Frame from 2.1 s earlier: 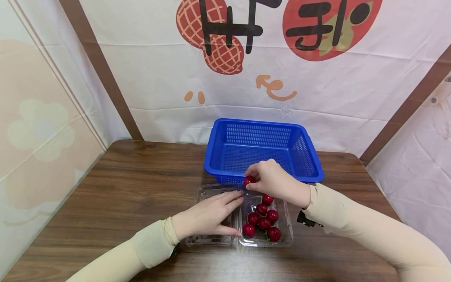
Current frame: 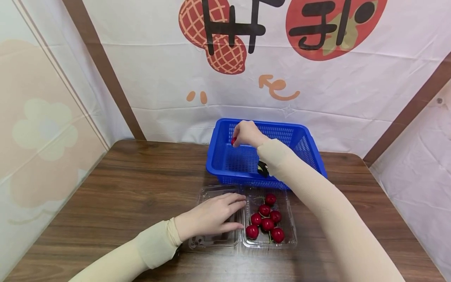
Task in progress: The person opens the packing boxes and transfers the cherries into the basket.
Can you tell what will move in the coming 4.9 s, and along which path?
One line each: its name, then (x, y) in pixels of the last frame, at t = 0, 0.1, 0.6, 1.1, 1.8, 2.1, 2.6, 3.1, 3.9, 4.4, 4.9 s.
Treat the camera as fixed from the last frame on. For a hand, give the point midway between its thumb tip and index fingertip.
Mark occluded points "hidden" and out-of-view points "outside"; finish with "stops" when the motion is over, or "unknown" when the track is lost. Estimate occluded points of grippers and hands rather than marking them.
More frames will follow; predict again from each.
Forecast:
red cherry: (234, 141) (233, 140) (231, 142) (229, 148) (227, 154) (228, 154) stops
right hand: (224, 143) (223, 142) (221, 144) (220, 149) (218, 155) (218, 154) (217, 155) (216, 155) (217, 155) (217, 153) (217, 147)

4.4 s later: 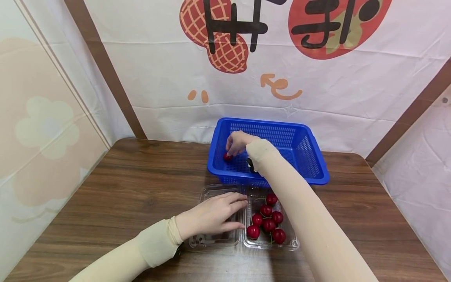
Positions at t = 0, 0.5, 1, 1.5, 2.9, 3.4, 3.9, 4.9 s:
right hand: (219, 152) (218, 147) (213, 145) (213, 148) (243, 178) (250, 194) (254, 205) (265, 221)

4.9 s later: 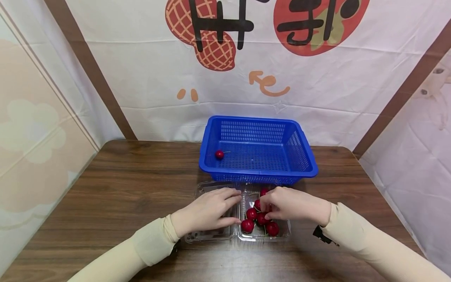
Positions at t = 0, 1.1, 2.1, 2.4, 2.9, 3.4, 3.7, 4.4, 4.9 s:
red cherry: (272, 229) (271, 227) (270, 224) (270, 224) (268, 222) (269, 218) (269, 214) (265, 204) (262, 192)
right hand: (256, 216) (259, 230) (259, 228) (260, 229) (258, 227) (258, 224) (257, 220) (252, 209) (249, 197)

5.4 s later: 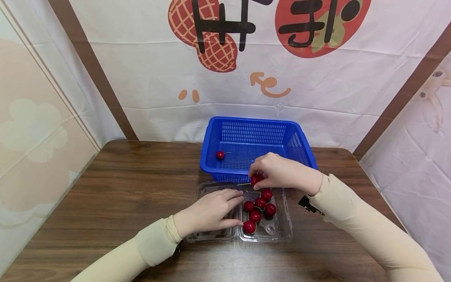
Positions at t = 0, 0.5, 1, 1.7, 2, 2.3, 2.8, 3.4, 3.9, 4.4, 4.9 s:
red cherry: (256, 180) (249, 168) (241, 159) (237, 151) (235, 147) (234, 145) (230, 142) (228, 140) (229, 144) (231, 148) (230, 152)
right hand: (243, 184) (235, 172) (228, 163) (224, 155) (223, 151) (223, 148) (219, 144) (217, 143) (219, 147) (220, 150) (220, 153)

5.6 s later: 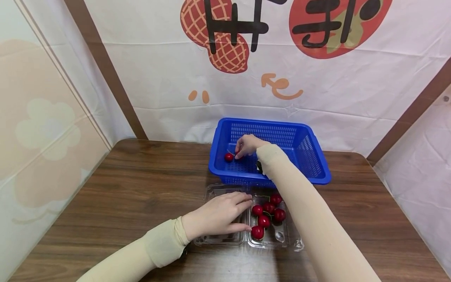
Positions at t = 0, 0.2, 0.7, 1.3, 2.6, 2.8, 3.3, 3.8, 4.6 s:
right hand: (227, 155) (227, 154) (227, 153) (228, 153) (232, 147) (234, 144) (238, 138) (241, 139) (250, 158)

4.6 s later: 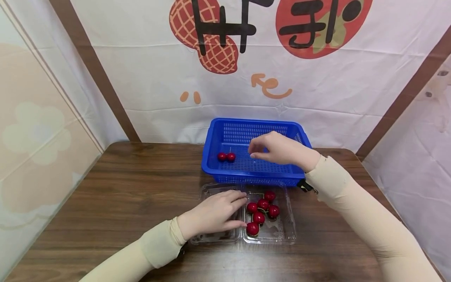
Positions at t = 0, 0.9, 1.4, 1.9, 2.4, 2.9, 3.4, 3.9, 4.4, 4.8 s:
red cherry: (273, 211) (273, 211) (273, 211) (273, 211) (272, 210) (270, 209) (270, 209) (269, 209) (270, 205) (269, 201)
right hand: (241, 157) (256, 191) (260, 203) (263, 207) (262, 211) (260, 211) (258, 212) (257, 212) (257, 207) (256, 204)

